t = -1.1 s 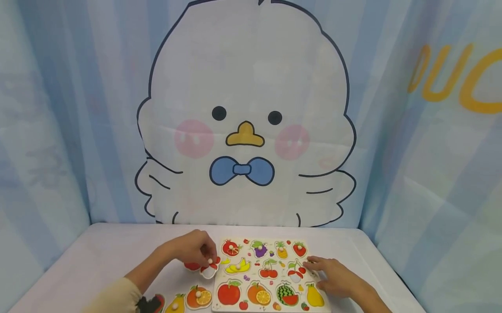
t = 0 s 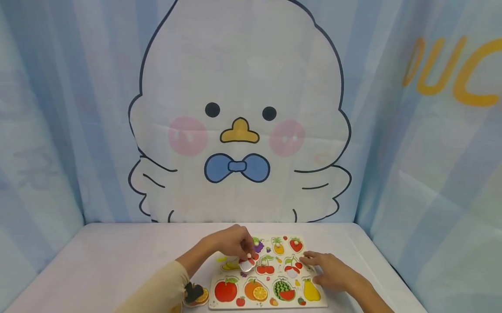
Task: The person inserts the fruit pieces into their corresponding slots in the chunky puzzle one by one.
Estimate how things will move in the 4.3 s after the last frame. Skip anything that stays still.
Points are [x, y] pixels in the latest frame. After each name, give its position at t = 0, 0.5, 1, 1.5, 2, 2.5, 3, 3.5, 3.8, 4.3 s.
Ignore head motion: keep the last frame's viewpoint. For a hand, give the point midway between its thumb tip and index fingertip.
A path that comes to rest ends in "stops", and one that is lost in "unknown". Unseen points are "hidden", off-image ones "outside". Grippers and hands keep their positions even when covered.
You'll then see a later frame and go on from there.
red and white lychee puzzle piece: [248, 263] [268, 268] [284, 269] [292, 267] stops
left hand: [253, 257] [272, 262] [287, 265] [295, 264] [296, 264] [294, 263] [287, 261] [257, 253] [236, 252] [207, 252]

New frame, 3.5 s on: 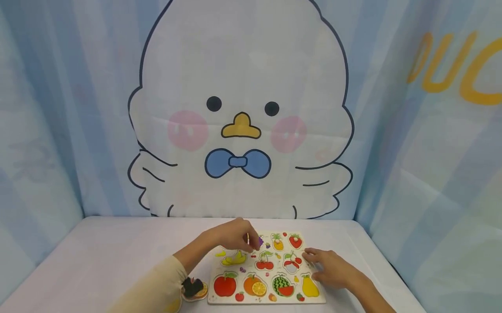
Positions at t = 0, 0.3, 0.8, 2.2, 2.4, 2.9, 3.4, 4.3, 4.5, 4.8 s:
red apple puzzle piece: [190, 254] [190, 254] [190, 254] [188, 254] [188, 255] [195, 262] [206, 278] [224, 285] stops
left hand: [257, 250] [236, 248] [206, 248] [191, 250] [191, 251] [197, 259] [210, 272] [228, 281] stops

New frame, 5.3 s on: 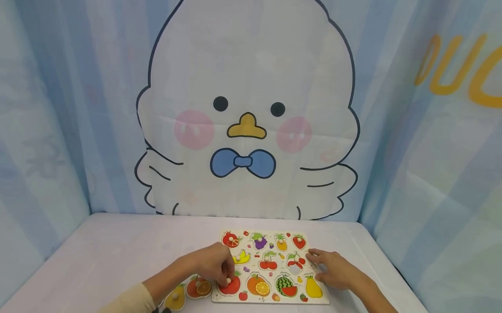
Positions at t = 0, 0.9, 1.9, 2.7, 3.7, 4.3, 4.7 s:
orange fruit puzzle piece: [198, 288] [198, 288] [199, 287] [223, 280] [253, 284] [258, 286] [259, 285]
left hand: [233, 280] [209, 279] [202, 281] [226, 274] [256, 279] [262, 282] [262, 282]

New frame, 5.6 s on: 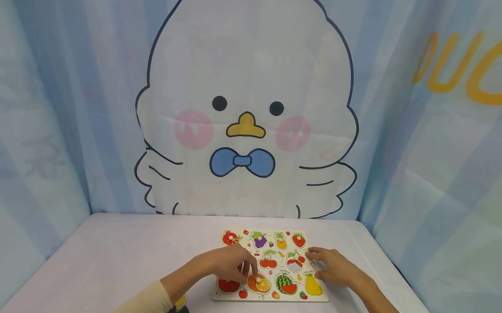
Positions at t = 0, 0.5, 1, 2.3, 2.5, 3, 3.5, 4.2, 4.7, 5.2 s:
watermelon puzzle piece: [152, 296] [152, 296] [152, 296] [152, 296] [152, 296] [150, 299] [155, 294] [183, 284] [201, 282] [217, 281]
left hand: [253, 278] [233, 277] [212, 279] [163, 294] [159, 295] [154, 296] [158, 290] [186, 280] [203, 278] [218, 276]

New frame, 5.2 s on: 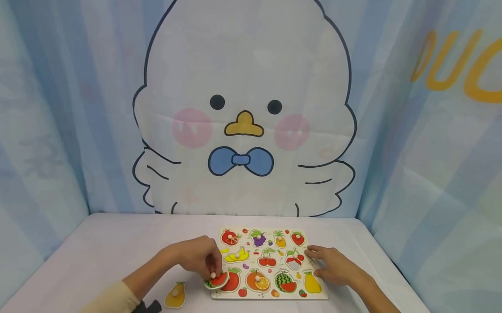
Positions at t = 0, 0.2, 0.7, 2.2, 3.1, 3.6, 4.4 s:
watermelon puzzle piece: [217, 280] [224, 279] [250, 278] [286, 283] stops
left hand: [217, 275] [225, 274] [251, 272] [286, 278] [285, 278] [286, 278] [274, 275]

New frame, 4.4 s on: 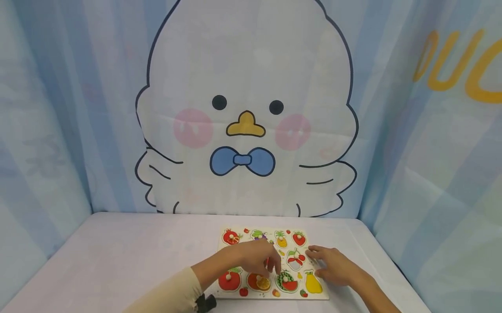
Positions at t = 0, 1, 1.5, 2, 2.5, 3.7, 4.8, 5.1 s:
yellow pear puzzle piece: hidden [177, 296] [177, 296] [177, 296] [177, 296] [210, 282] [263, 281] [276, 281]
left hand: [275, 275] [223, 277] [199, 281] [183, 289] [181, 289] [214, 277] [265, 277] [276, 277]

